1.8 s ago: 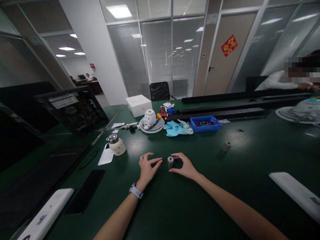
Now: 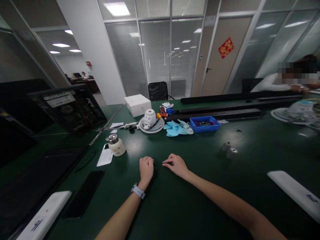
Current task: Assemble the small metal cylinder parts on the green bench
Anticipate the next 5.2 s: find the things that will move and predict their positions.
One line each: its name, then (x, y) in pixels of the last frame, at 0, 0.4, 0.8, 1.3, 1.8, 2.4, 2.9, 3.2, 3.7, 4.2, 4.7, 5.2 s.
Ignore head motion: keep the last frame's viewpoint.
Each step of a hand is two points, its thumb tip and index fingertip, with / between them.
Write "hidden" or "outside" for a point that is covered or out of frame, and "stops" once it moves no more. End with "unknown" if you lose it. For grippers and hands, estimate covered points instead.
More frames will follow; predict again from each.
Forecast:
small metal cylinder: (231, 153) (231, 153) (231, 153) (231, 153) (231, 153) (231, 153) (231, 153) (231, 153) (231, 153) (231, 153) (250, 156) (241, 151)
small metal cylinder: (226, 147) (226, 147) (226, 147) (226, 147) (225, 146) (172, 154) (174, 157) (171, 155) (172, 155) (215, 141) (226, 146) (224, 146)
tiny dark metal insert: (162, 164) (224, 145) (234, 147) (232, 149) (233, 150) (235, 150) (235, 150) (235, 150) (235, 150) hidden hidden hidden
tiny dark metal insert: hidden hidden hidden hidden hidden (172, 152) (174, 152) (164, 152) (161, 156) (161, 159) stops
left hand: (150, 159)/(154, 163) (150, 159)/(153, 165) (151, 159)/(151, 165) (151, 160)/(151, 166) (151, 160)/(152, 166) (151, 159)/(153, 165) (173, 152)/(172, 150) (163, 153)/(163, 152) (159, 158)/(159, 155) (156, 156)/(158, 154) stops
right hand: (164, 164)/(163, 162) (226, 147)/(224, 145) (235, 148)/(233, 147) (233, 149)/(235, 150) (220, 142)/(226, 143) (169, 159)/(169, 148) (171, 164)/(172, 152) (171, 163)/(172, 152) (171, 159)/(171, 153) (211, 143)/(215, 140) (222, 145)/(228, 145) (264, 149)/(266, 147)

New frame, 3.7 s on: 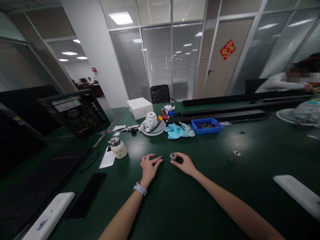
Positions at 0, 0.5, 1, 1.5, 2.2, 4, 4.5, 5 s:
small metal cylinder: (235, 156) (235, 156) (254, 159) (245, 154) (241, 154) (233, 158) stops
small metal cylinder: (173, 157) (216, 144) (229, 148) stops
tiny dark metal insert: (237, 153) hidden hidden hidden hidden (282, 141) (236, 153) (234, 154)
right hand: (172, 162)/(172, 155) (213, 146)/(217, 143) (224, 148)/(230, 147) (268, 152)/(271, 150) (241, 156)/(236, 151) (281, 145)/(283, 149) (237, 154)/(238, 153) (234, 155)/(236, 155)

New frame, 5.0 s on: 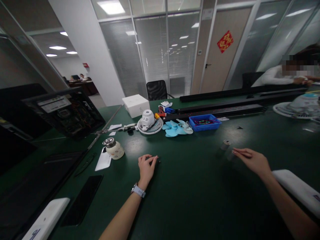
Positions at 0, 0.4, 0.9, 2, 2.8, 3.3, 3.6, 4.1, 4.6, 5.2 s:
small metal cylinder: (231, 155) (231, 155) (231, 155) (231, 155) (233, 155) (173, 161) (167, 163) (168, 163) (167, 163) (207, 150)
tiny dark metal insert: (233, 151) (234, 152) (236, 153) hidden (234, 152) (173, 159) (168, 161) (168, 160) (160, 163) (157, 164)
tiny dark metal insert: (159, 161) (159, 161) (159, 161) (226, 140) (225, 142) hidden hidden hidden hidden hidden
left hand: (156, 157)/(157, 157) (153, 156)/(156, 156) (151, 156)/(153, 155) (152, 156)/(153, 156) (152, 156)/(153, 156) (152, 157)/(153, 156) (163, 161)/(163, 157) (166, 159)/(167, 157) (159, 164)/(159, 161) (152, 157)/(155, 156)
right hand: (233, 151)/(235, 151) (221, 156)/(221, 147) (159, 163)/(159, 158) (228, 141)/(228, 140) (228, 157)/(232, 149) (172, 167)/(171, 157) (165, 170)/(164, 158) (165, 170)/(165, 158) (165, 169)/(165, 159) (204, 154)/(204, 147)

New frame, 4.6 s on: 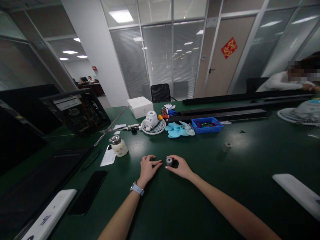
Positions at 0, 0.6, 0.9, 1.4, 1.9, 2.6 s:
small metal cylinder: (170, 162) (209, 151) (234, 155) stops
tiny dark metal insert: (162, 162) (159, 163) (159, 163) (159, 163) (166, 162) (235, 152)
left hand: (161, 163)/(161, 160) (154, 156)/(157, 155) (153, 156)/(156, 155) (149, 159)/(152, 162) stops
right hand: (167, 168)/(167, 158) (205, 155)/(206, 148) (228, 155)/(233, 153) (179, 165)/(178, 159) (169, 162)/(168, 161) (236, 151)/(235, 151)

